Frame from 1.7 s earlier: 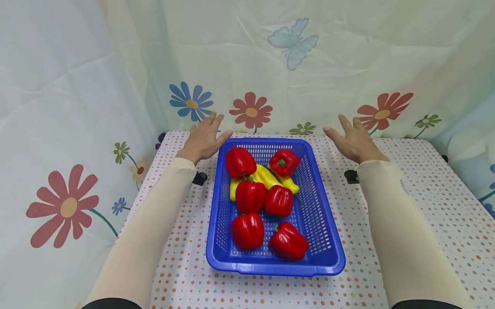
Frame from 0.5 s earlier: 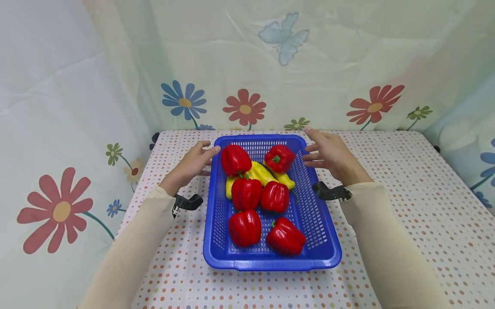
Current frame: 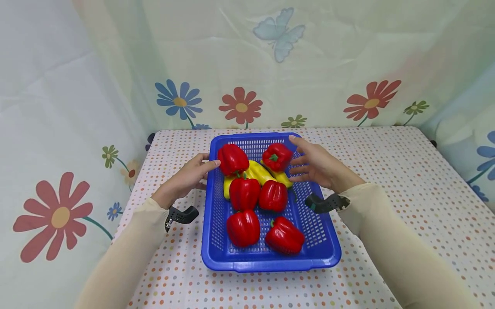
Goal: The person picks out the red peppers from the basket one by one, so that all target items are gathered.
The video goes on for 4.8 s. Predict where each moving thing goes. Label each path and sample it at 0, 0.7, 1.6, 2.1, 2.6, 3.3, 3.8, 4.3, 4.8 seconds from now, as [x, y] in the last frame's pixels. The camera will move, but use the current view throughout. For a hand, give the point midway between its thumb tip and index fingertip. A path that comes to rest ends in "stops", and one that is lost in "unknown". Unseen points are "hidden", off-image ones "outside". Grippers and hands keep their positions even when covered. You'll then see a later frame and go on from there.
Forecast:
red bell pepper: [277, 157] [271, 155] [265, 158] [264, 160] [264, 160] [271, 154] [281, 150] [291, 149] [297, 146]
left hand: [228, 159] [230, 168] [228, 175] stops
right hand: [303, 143] [287, 145] [279, 152] [279, 151] [280, 150] [288, 144] [297, 138] [307, 137] [313, 134]

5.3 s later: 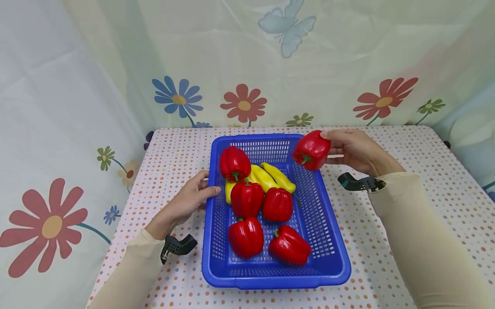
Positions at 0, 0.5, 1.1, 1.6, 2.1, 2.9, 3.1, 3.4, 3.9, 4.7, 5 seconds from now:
red bell pepper: [312, 150] [325, 148] [337, 147] [338, 156] [335, 162] [334, 166] stops
right hand: [329, 136] [341, 132] [352, 133] [351, 141] [348, 147] [345, 152] stops

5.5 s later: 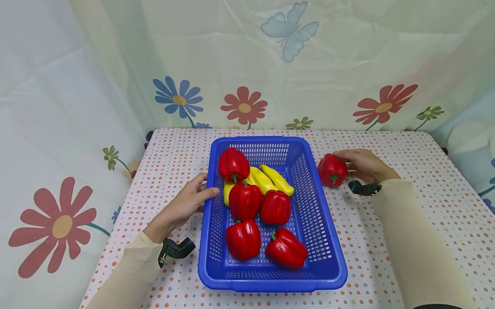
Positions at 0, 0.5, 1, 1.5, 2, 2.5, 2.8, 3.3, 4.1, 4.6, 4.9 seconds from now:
right hand: [343, 154] [346, 151] [351, 147] [359, 138] [358, 123] [343, 116] [327, 118] [309, 119] [281, 121] [268, 128] [262, 136]

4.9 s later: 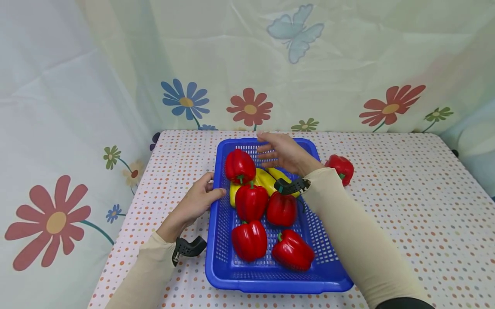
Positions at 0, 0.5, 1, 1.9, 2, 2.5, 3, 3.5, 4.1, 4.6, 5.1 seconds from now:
red bell pepper: [241, 167] [241, 167] [240, 167] [241, 166] [242, 166] [244, 164] [247, 162] [250, 160] [263, 153] [276, 152] [289, 152]
right hand: [268, 137] [262, 147] [253, 158] [253, 158] [253, 158] [257, 156] [259, 155] [263, 151] [276, 145] [289, 144] [302, 143]

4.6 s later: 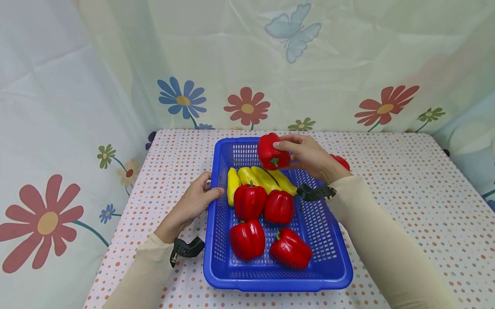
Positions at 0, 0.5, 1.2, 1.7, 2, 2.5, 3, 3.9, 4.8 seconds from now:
red bell pepper: [273, 151] [286, 151] [303, 148] [322, 144] [334, 142] [350, 144] [360, 148] [367, 157] [363, 165]
right hand: [286, 143] [299, 142] [318, 137] [338, 134] [350, 134] [366, 135] [375, 140] [383, 149] [380, 158]

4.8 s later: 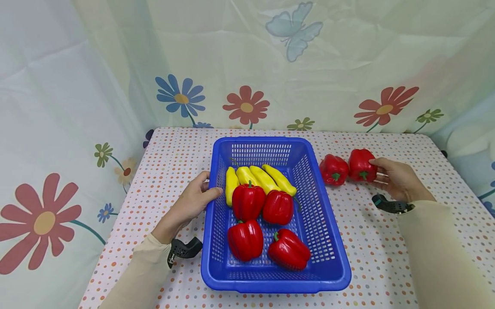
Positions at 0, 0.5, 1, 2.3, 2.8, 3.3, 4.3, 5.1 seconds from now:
right hand: [379, 158] [377, 162] [377, 162] [382, 164] [381, 164] [381, 161] [385, 132] [294, 151]

